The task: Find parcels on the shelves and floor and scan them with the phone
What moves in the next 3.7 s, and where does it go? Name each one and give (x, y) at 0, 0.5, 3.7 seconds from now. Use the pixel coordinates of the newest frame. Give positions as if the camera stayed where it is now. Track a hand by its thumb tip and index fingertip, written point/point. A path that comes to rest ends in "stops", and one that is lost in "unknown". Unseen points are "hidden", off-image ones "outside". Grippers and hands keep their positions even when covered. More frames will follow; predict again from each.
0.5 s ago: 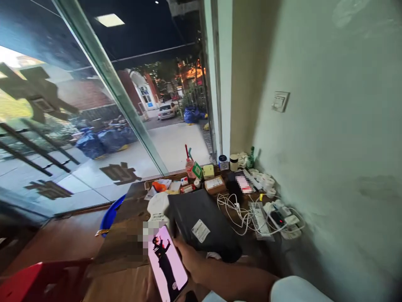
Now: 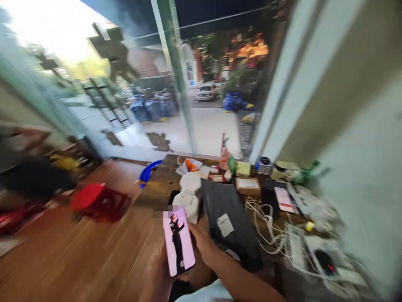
smartphone: (179, 242) (44, 248) hidden
right hand: (188, 223)/(179, 229) (39, 239)/(48, 238) unknown

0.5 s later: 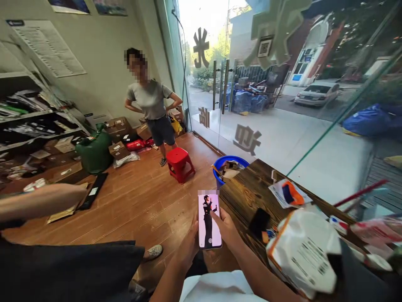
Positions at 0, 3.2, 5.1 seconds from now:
smartphone: (209, 220) (36, 130) outside
right hand: (211, 211)/(208, 209) (34, 126)/(36, 129) unknown

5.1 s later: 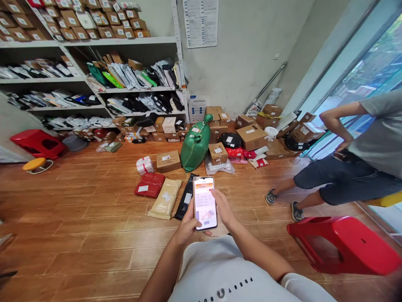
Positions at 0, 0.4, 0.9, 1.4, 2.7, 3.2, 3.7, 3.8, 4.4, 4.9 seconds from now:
smartphone: (205, 204) (202, 201) (197, 199) (179, 199) (38, 167) outside (21, 177) (37, 175) (125, 177) (166, 187)
left hand: (200, 226)/(194, 193) (197, 223)/(190, 193) (191, 217)/(185, 191) (170, 215)/(170, 193) unknown

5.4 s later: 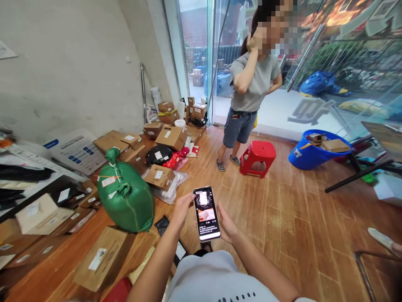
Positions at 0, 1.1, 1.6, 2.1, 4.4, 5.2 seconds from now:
smartphone: (206, 214) (225, 144) (230, 136) (229, 132) (179, 121) (239, 111)
round black plastic-wrapped parcel: (159, 154) (159, 154) (159, 154) (159, 154) (160, 144) (210, 125)
left hand: (195, 195)/(200, 196) (216, 134)/(219, 139) (224, 133)/(224, 129) (224, 130)/(221, 126) (156, 135)/(153, 137) (197, 114)/(198, 113)
right hand: (216, 201)/(198, 210) (229, 138)/(219, 143) (233, 132)/(224, 136) (231, 126)/(223, 132) (180, 118)/(179, 122) (243, 107)/(240, 110)

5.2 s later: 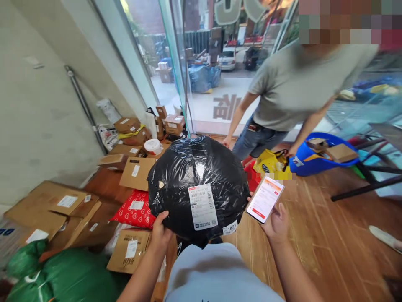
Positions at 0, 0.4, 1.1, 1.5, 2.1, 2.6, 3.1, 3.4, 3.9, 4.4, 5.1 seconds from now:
smartphone: (265, 199) (315, 219) (296, 225) (276, 220) (254, 215) (255, 213) (253, 211) (251, 208) (251, 205) (257, 203) outside
round black plastic-wrapped parcel: (198, 190) (242, 195) (236, 182) (234, 178) (226, 176) (225, 176) (222, 174) (222, 173) (223, 170) (227, 167) (327, 161)
left hand: (169, 212)/(170, 207) (193, 206)/(194, 197) (194, 189)/(196, 179) (192, 189)/(194, 178) (188, 187)/(192, 178) (189, 186)/(192, 176) (187, 185)/(190, 174) (187, 183)/(190, 173) (188, 181)/(190, 171) (196, 177)/(198, 169) unknown
right hand: (279, 201)/(263, 189) (338, 226)/(311, 205) (317, 249)/(294, 208) (277, 255)/(277, 205) (252, 245)/(261, 200) (254, 246)/(263, 199) (250, 240)/(261, 197) (245, 234)/(258, 195) (246, 229)/(258, 192) (252, 226)/(263, 191) outside

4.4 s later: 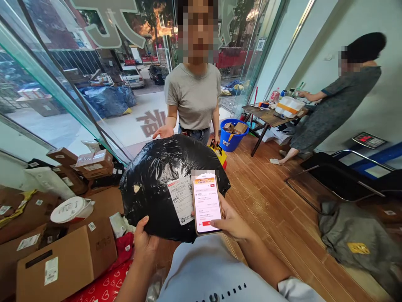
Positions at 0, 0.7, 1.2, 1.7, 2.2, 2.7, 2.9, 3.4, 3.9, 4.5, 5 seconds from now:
smartphone: (207, 203) (278, 172) (332, 159) (345, 165) (343, 158) outside outside outside hidden hidden hidden
round black plastic-wrapped parcel: (172, 188) (229, 145) (254, 126) (292, 97) hidden hidden hidden hidden hidden hidden hidden
right hand: (211, 226)/(208, 189) (283, 180)/(277, 164) (340, 160)/(332, 154) (359, 163)/(343, 163) (360, 160)/(347, 159) outside outside unknown

